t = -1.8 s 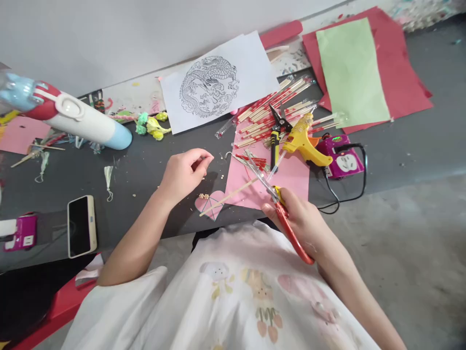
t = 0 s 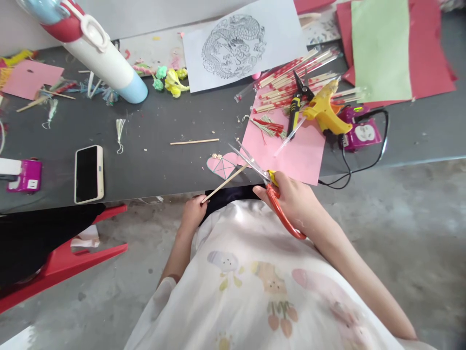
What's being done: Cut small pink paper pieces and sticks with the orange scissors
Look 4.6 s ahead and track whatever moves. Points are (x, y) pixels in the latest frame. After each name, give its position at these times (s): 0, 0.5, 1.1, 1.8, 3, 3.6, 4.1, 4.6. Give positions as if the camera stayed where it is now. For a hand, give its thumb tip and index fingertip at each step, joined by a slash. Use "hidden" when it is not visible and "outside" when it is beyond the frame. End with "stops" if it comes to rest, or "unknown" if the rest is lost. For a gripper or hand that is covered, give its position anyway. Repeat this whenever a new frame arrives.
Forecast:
orange-handled scissors: (268, 183) (268, 183) (278, 182) (296, 173) (257, 153) (256, 150) (263, 147) (304, 139)
long wooden stick: (225, 183) (226, 182) (234, 178) (247, 166) (204, 152) (204, 148) (214, 144) (228, 144)
left hand: (207, 201)/(209, 200) (211, 203)/(213, 200) (213, 205)/(215, 204) (207, 194)/(212, 194) (231, 162)/(240, 158) (234, 160)/(239, 160) (237, 158)/(236, 155) (202, 140)/(203, 142)
right hand: (255, 187)/(276, 193) (255, 187)/(274, 192) (264, 185)/(282, 191) (280, 175)/(295, 185) (243, 161)/(257, 161) (245, 160)/(256, 160) (251, 152)/(263, 157) (285, 143)/(301, 153)

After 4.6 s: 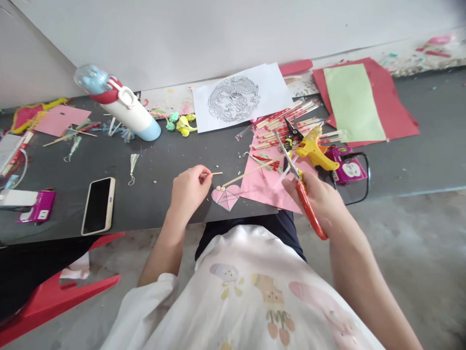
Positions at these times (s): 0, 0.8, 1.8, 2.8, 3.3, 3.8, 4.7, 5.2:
orange-handled scissors: (299, 181) (250, 193) (240, 200) (243, 201) stops
left hand: (210, 177)/(210, 178) (224, 192)/(226, 187) (213, 202)/(221, 204) (217, 198)/(216, 217) (215, 198)/(218, 211) (213, 201)/(220, 202) (219, 200)/(224, 208) (221, 200)/(226, 202)
right hand: (283, 183)/(298, 192) (243, 199)/(252, 197) (229, 212)/(242, 204) (233, 212)/(244, 203) (239, 205)/(249, 204) (233, 219)/(246, 205) (244, 205)/(251, 203) (231, 216)/(244, 201)

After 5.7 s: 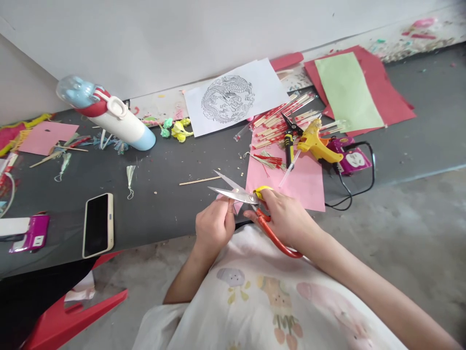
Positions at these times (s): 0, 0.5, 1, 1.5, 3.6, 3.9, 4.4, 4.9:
long wooden stick: hidden hidden hidden hidden (216, 207) (214, 210) (212, 210) (206, 210)
left hand: (228, 206)/(229, 214) (229, 201)/(231, 205) (232, 197)/(234, 208) (233, 193)/(233, 210) (236, 194)/(232, 201) (236, 195)/(231, 202) (236, 198)/(231, 202) (228, 193)/(224, 202)
right hand: (248, 209)/(259, 206) (249, 211)/(263, 214) (248, 215)/(259, 197) (251, 205)/(264, 204) (257, 213)/(264, 219) (253, 212)/(268, 217) (251, 214)/(258, 217) (248, 209)/(255, 219)

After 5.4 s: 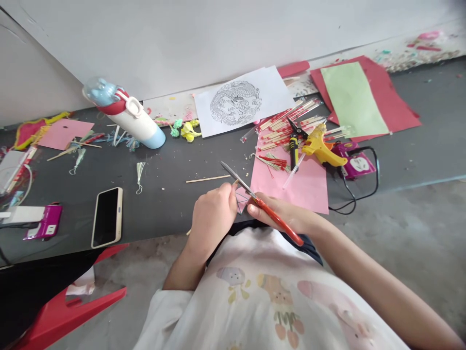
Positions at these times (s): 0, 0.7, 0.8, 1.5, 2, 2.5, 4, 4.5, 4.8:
orange-handled scissors: (256, 198) (260, 203) (261, 203) (258, 199) (269, 193) (269, 198) (268, 195) stops
long wooden stick: (213, 207) (209, 205) (211, 204) hidden hidden (224, 205) hidden hidden hidden
left hand: (235, 188)/(229, 202) (233, 192)/(227, 201) (233, 191)/(228, 200) (239, 192)/(237, 211) (248, 185)/(248, 195) (249, 190)/(245, 190) (248, 189)/(244, 207) (249, 189)/(248, 202) (249, 189)/(247, 202)
right hand: (247, 208)/(254, 213) (249, 210)/(268, 218) (251, 210)/(268, 217) (250, 209)/(260, 203) (261, 201)/(273, 202) (258, 204)/(278, 215) (262, 203)/(273, 197) (257, 213)/(268, 197) (262, 204)/(270, 197)

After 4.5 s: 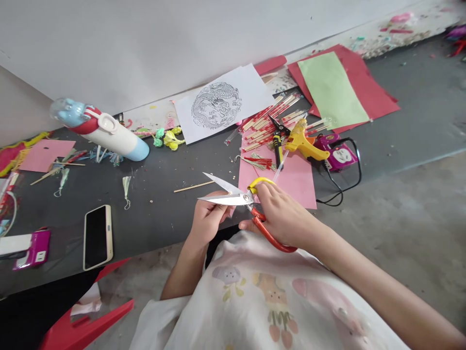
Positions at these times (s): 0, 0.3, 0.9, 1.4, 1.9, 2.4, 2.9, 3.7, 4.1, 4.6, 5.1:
orange-handled scissors: (249, 199) (251, 199) (253, 196) (253, 195) (254, 199) (256, 201) (258, 200) (255, 195) stops
left hand: (230, 197)/(232, 210) (231, 197)/(232, 210) (227, 195)/(233, 191) (230, 192)/(234, 197) (232, 194)/(235, 199) (229, 195)/(232, 195) (233, 191)/(230, 199) (236, 186)/(230, 198) (233, 187)/(234, 196) (234, 196)/(237, 205) (235, 192)/(236, 206)
right hand: (241, 220)/(253, 202) (246, 210)/(255, 201) (244, 209)/(258, 208) (243, 212)/(254, 198) (246, 205)/(257, 205) (247, 208)/(259, 209) (250, 207)/(269, 220) (251, 195)/(260, 215) (246, 204)/(257, 200) (249, 211)/(259, 200) (250, 205)/(261, 201)

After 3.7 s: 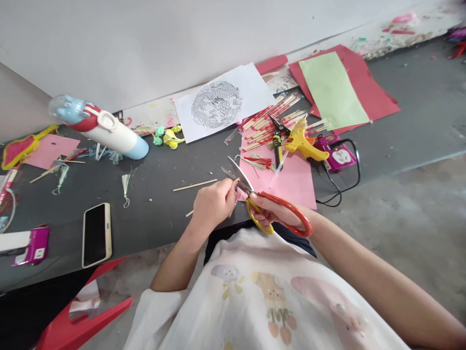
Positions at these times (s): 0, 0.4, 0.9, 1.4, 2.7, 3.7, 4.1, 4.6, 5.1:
orange-handled scissors: (253, 194) (256, 193) (256, 197) (255, 196) (257, 196) (258, 199) (259, 197) (260, 186) (262, 188)
long wooden stick: (211, 197) hidden hidden hidden hidden (229, 230) (228, 228) hidden hidden
left hand: (235, 185)/(229, 197) (232, 187)/(232, 196) (232, 195)/(235, 205) (234, 191)/(235, 205) (239, 195)/(237, 206) (237, 206)/(229, 219) (237, 199)/(231, 213) (236, 187)/(240, 186) (235, 190)/(240, 194)
right hand: (250, 195)/(258, 215) (245, 204)/(255, 199) (247, 211)/(257, 200) (249, 205)/(259, 200) (250, 212)/(261, 196) (253, 216)/(262, 199) (255, 208)/(266, 198) (249, 198)/(263, 189) (252, 205)/(268, 191)

